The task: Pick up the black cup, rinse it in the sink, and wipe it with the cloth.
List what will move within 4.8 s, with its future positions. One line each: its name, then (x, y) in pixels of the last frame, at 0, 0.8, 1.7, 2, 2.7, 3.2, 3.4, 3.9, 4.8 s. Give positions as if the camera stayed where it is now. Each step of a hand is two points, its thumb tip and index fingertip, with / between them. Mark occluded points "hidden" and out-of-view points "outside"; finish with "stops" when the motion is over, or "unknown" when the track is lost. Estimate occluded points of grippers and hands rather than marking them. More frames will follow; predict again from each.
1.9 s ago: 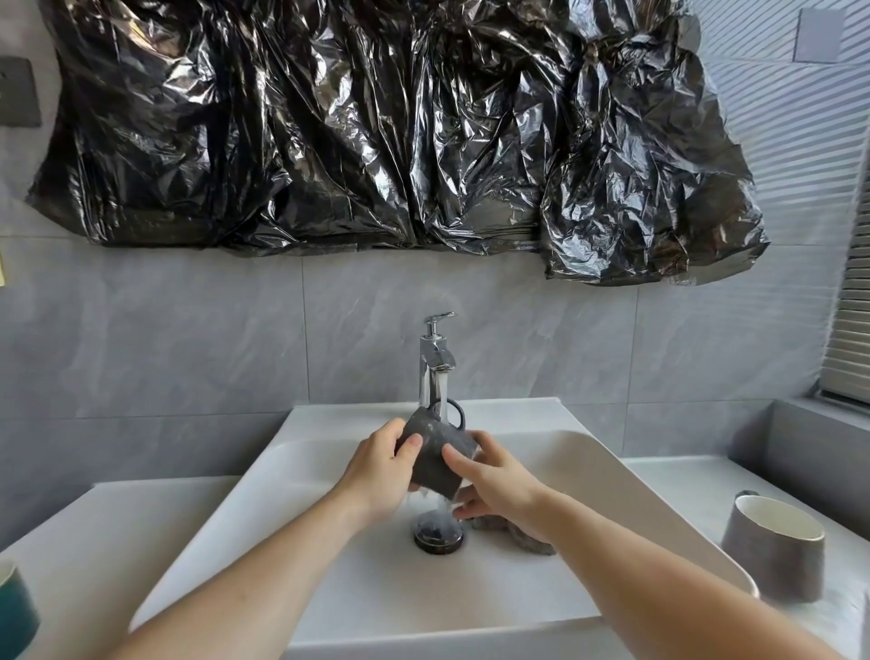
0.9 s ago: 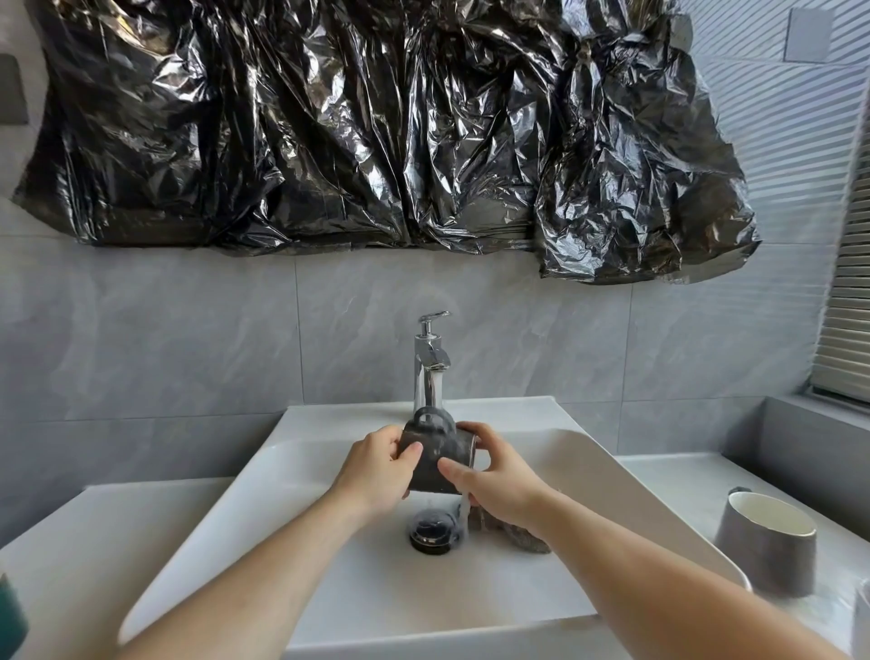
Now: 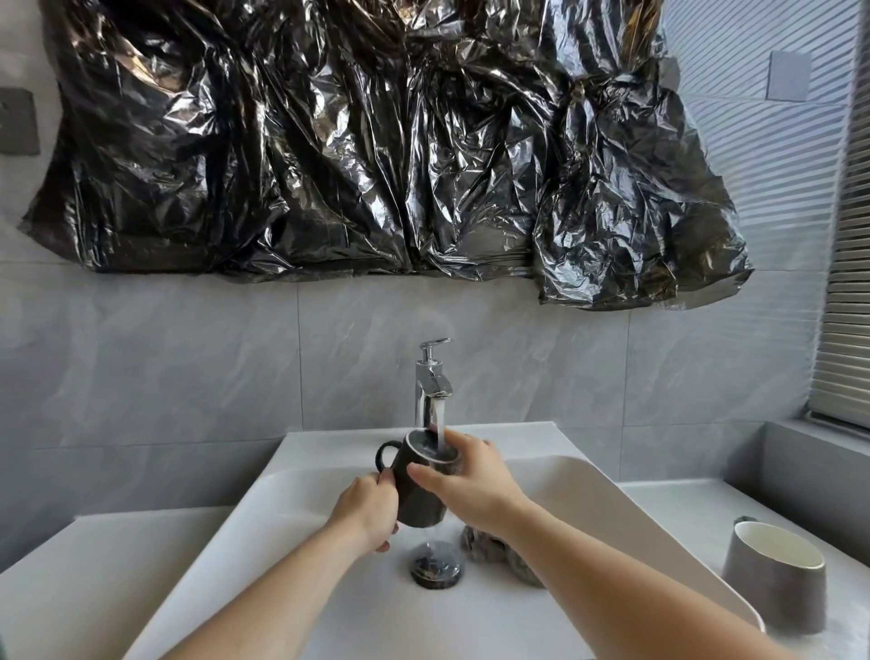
black mug: (423, 480) (443, 485) (448, 491) (449, 493) (448, 493) (455, 476) (461, 460) (437, 479) (417, 484)
left hand: (382, 467)/(395, 489) (410, 467)/(421, 501) (432, 473)/(434, 485) (444, 483)/(444, 485) (434, 393)/(434, 365) (454, 368)/(460, 349) (420, 415)/(435, 383) (364, 503)/(383, 473) (426, 531)/(404, 448)
right hand: (412, 466)/(420, 449) (445, 447)/(448, 436) (459, 453)/(462, 472) (468, 437)/(470, 463) (472, 447)/(478, 476) (483, 440)/(490, 470) (480, 437)/(490, 468) (436, 480)/(442, 493) (451, 456)/(463, 482)

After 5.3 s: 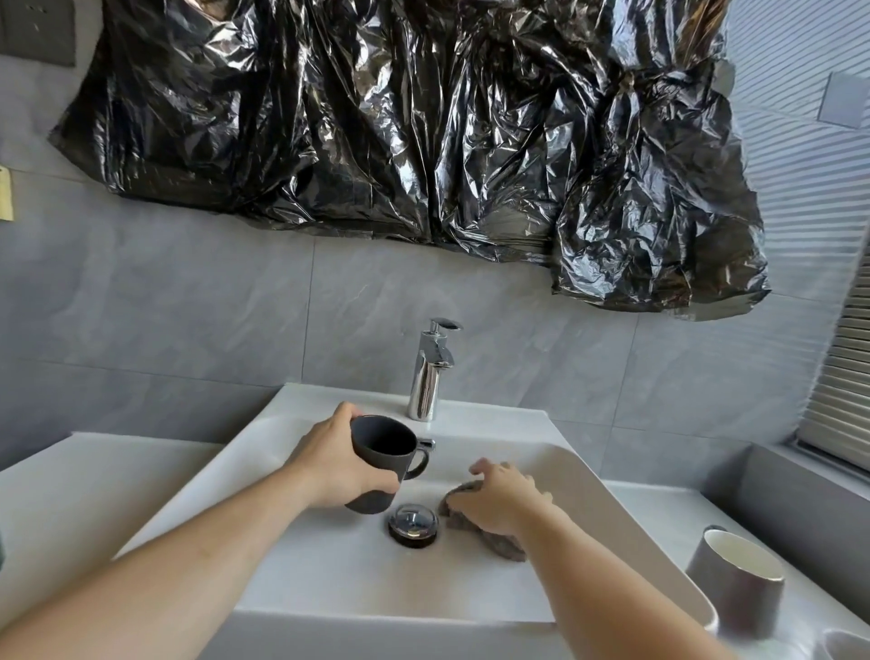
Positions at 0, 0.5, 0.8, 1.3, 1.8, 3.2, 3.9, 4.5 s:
black mug: (379, 463) (375, 472) (374, 464) (381, 445) (398, 436) (402, 422) (377, 416) (409, 413)
gray cloth: (489, 524) (477, 498) (455, 463) (442, 447) (445, 449) (441, 457) (411, 447) (448, 450)
left hand: (400, 484)/(370, 425) (398, 492)/(363, 431) (404, 467)/(368, 435) (414, 419)/(401, 421) (408, 423)/(413, 426) (403, 390)/(419, 399) (389, 379)/(384, 399) (391, 369)/(417, 393)
right hand: (451, 492)/(470, 472) (476, 483)/(474, 498) (454, 458)/(444, 467) (442, 427)/(445, 442) (449, 404)/(429, 415) (444, 409)/(422, 400) (414, 416)/(413, 381) (442, 399)/(425, 395)

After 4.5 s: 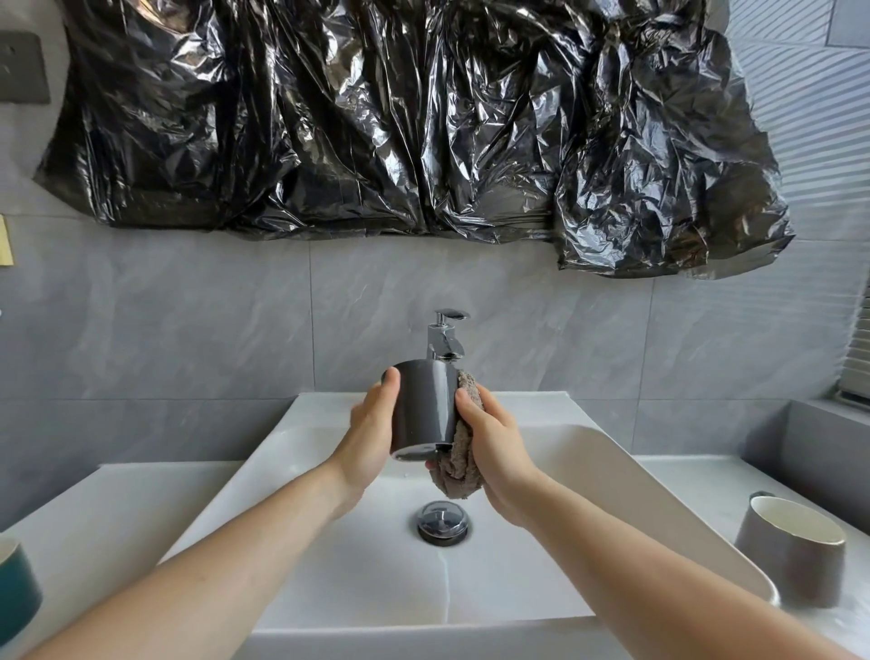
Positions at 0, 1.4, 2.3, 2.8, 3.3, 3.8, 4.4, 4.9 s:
black mug: (423, 410) (411, 427) (411, 424) (393, 419) (410, 406) (411, 396) stops
gray cloth: (459, 446) (439, 443) (439, 447) (410, 430) (445, 458) (436, 488) (438, 497) (450, 475)
left hand: (398, 367)/(429, 389) (384, 392)/(390, 426) (402, 403)/(405, 439) (389, 408)/(406, 428) (382, 396)/(382, 424) (374, 390)/(371, 411) (368, 385)/(364, 409) (364, 383)/(366, 407)
right hand: (456, 392)/(437, 390) (441, 412)/(431, 381) (451, 426)/(441, 382) (416, 440)/(411, 377) (452, 410)/(442, 404) (429, 429)/(422, 458) (418, 440)/(431, 470) (443, 417)/(447, 444)

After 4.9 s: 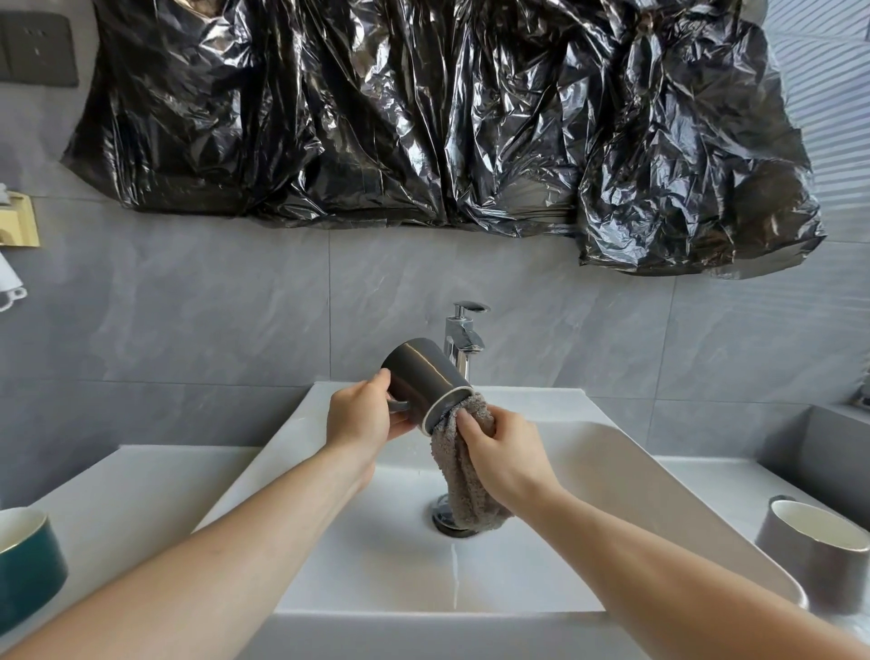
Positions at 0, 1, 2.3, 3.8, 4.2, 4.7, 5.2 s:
black mug: (426, 385) (446, 415) (465, 428) (450, 431) (456, 449) (446, 414) (465, 446)
gray cloth: (468, 467) (482, 461) (490, 521) (482, 502) (499, 519) (471, 500) (518, 486)
left hand: (384, 372)/(387, 396) (408, 395)/(407, 421) (441, 450)/(426, 478) (409, 435)/(405, 461) (432, 454)/(426, 481) (409, 436)/(412, 465) (431, 452)/(427, 483)
right hand: (463, 409)/(466, 436) (487, 398)/(471, 397) (464, 436)/(467, 468) (477, 477)/(450, 464) (491, 463)/(478, 459) (442, 443)/(416, 437) (508, 450)/(496, 431)

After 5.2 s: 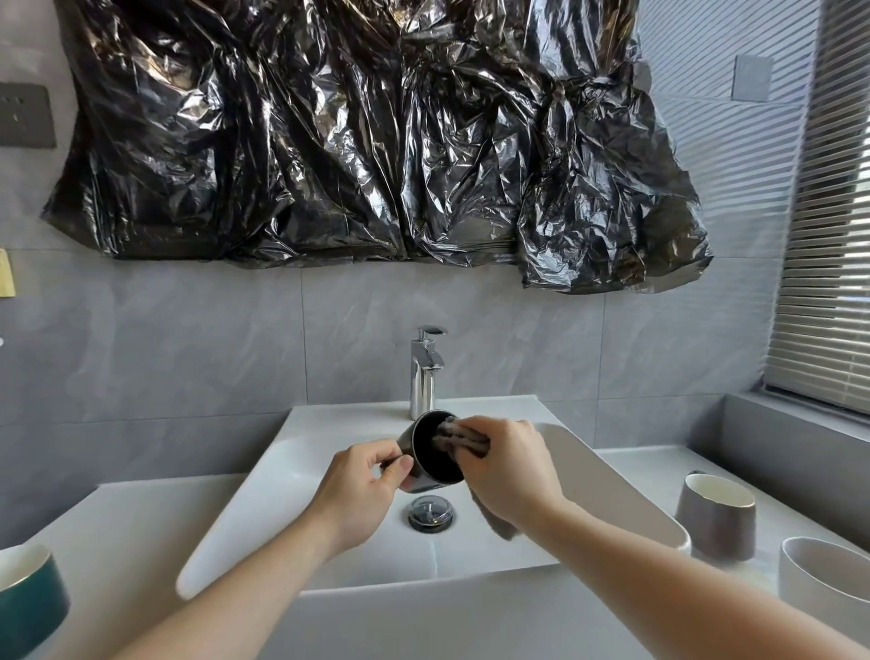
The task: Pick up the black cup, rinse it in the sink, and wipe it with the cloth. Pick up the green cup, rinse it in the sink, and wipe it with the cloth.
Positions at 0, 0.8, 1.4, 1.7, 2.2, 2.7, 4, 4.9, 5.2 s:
black mug: (431, 450) (423, 447) (397, 428) (409, 423) (404, 405) (365, 571) outside outside hidden
gray cloth: (476, 479) (484, 504) (437, 500) (430, 528) (471, 470) outside outside stops
left hand: (403, 458)/(400, 484) (388, 446)/(391, 469) (353, 423)/(363, 458) (358, 422)/(367, 457) (346, 395)/(356, 430) (281, 499)/(304, 577) outside outside outside
right hand: (466, 450)/(456, 436) (465, 475)/(446, 458) (441, 463)/(438, 444) (435, 481)/(436, 470) (487, 429)/(488, 419) outside outside outside/(533, 597) (367, 656)/(354, 570)

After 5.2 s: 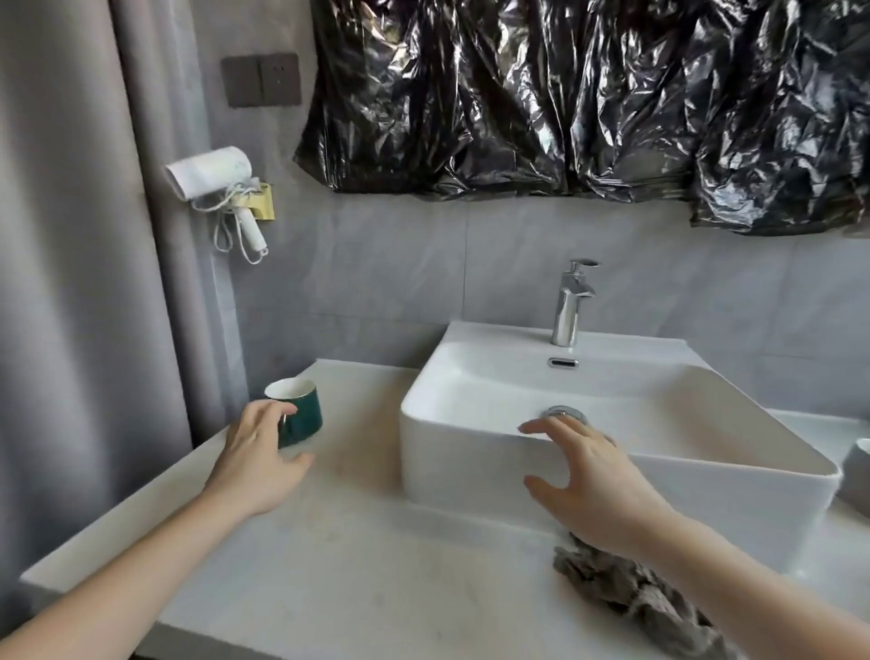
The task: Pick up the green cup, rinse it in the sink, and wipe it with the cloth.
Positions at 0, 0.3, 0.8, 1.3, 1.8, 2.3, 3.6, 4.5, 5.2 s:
green mug with white interior: (295, 410) (295, 410) (306, 402) (458, 319) (536, 350) (566, 362) (577, 374) (578, 373) (572, 367)
left hand: (308, 458)/(294, 415) (302, 438)/(282, 431) (300, 403)/(312, 401) (440, 291)/(437, 313) (520, 312)/(523, 326) (547, 325)/(548, 343) (558, 341)/(550, 354) (556, 348)/(551, 364) (548, 338)/(544, 352)
right hand: (526, 476)/(518, 424) (489, 492)/(494, 427) (491, 490)/(494, 428) (568, 407)/(564, 407) (625, 302)/(626, 288) (597, 268)/(587, 256) (569, 382)/(585, 351) (574, 389)/(592, 348) (573, 383)/(588, 339)

